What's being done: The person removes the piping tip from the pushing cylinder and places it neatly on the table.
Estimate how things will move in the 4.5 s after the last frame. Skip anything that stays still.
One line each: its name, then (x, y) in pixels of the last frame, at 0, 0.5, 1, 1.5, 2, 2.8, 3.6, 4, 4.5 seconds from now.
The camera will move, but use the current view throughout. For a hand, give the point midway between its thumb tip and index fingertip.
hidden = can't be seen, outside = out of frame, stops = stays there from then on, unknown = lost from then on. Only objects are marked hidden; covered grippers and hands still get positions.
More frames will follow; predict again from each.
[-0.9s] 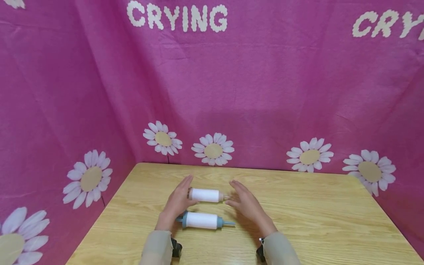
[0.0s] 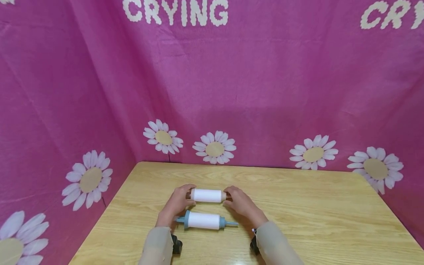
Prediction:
white piping cylinder with pink plunger: (207, 196) (208, 194) (209, 192) (216, 193) (229, 194) (248, 199) stops
pink screw ring: (224, 196) (224, 195) (226, 194) (234, 194) (248, 196) (268, 201) stops
long pink piping tip: (229, 197) (230, 196) (233, 195) (242, 195) (256, 198) (277, 203) stops
left hand: (199, 191) (200, 190) (200, 188) (207, 188) (219, 190) (236, 194) stops
right hand: (225, 195) (226, 193) (227, 191) (235, 192) (248, 194) (267, 198) (270, 195) (267, 200) (267, 199)

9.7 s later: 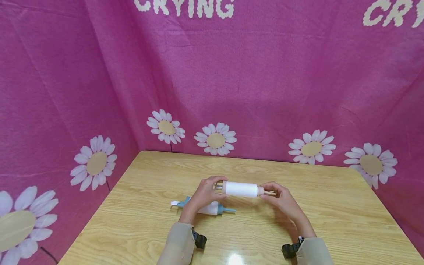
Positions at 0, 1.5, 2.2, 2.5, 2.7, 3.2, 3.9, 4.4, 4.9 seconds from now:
pink screw ring: (261, 191) (266, 190) (266, 190) (266, 190) (265, 190) (263, 190) (253, 192) (248, 194) (247, 193)
long pink piping tip: (270, 193) (274, 192) (273, 192) (273, 193) (273, 192) (271, 192) (260, 192) (254, 195) (253, 195)
left hand: (230, 186) (229, 186) (226, 188) (226, 189) (226, 189) (229, 182) (243, 188) (247, 191) (246, 191)
right hand: (261, 189) (266, 188) (265, 188) (265, 188) (265, 188) (263, 188) (253, 189) (249, 191) (255, 190)

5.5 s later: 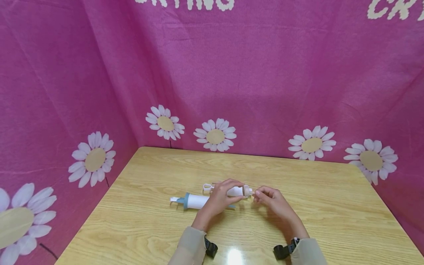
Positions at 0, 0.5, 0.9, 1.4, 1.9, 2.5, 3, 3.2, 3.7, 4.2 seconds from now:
pink screw ring: (246, 191) (247, 194) (247, 194) (250, 192) (254, 191) (269, 192) (282, 194) (286, 195) (294, 196) (292, 195)
long pink piping tip: (252, 193) (242, 194) (241, 194) (244, 191) (244, 190) (247, 190) (254, 190) (256, 191) stops
left hand: (246, 189) (245, 192) (245, 191) (245, 189) (243, 187) (245, 188) (252, 189) (254, 190) (257, 191) (257, 194)
right hand: (255, 191) (252, 193) (250, 189) (251, 189) (254, 188) (268, 189) (281, 191) (286, 192) (292, 192) (291, 191)

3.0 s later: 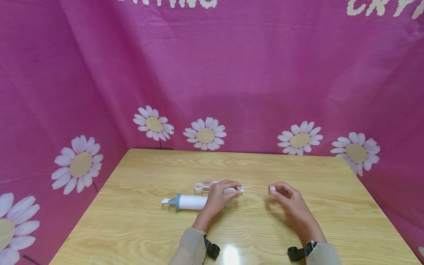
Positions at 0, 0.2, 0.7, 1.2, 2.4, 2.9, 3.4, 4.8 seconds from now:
pink screw ring: (272, 190) (276, 190) (284, 191) (281, 190) (282, 193) stops
long pink piping tip: (244, 188) (246, 188) (249, 190) (248, 191) (253, 192) (260, 193) stops
left hand: (243, 186) (245, 187) (247, 189) (248, 191) (256, 189) (259, 189) (259, 190) (257, 185)
right hand: (271, 187) (275, 187) (282, 188) (281, 186) (279, 192) (279, 192) (279, 192) (279, 186)

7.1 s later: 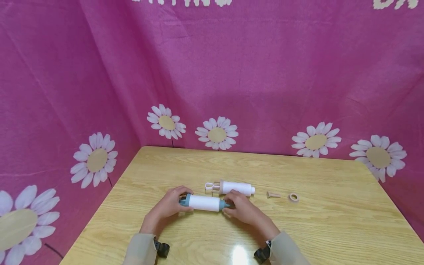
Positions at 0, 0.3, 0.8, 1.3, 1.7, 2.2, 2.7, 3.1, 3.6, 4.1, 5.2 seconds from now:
white piping cylinder with blue plunger: (204, 202) (206, 201) (215, 200) (233, 202) (245, 203) (247, 202) (248, 204) (246, 205) stops
left hand: (198, 199) (199, 197) (206, 196) (223, 196) (233, 198) stops
right hand: (225, 204) (228, 200) (237, 201) (254, 203) (266, 204) (269, 200) (268, 201) (266, 203) (265, 204) (267, 196) (264, 202)

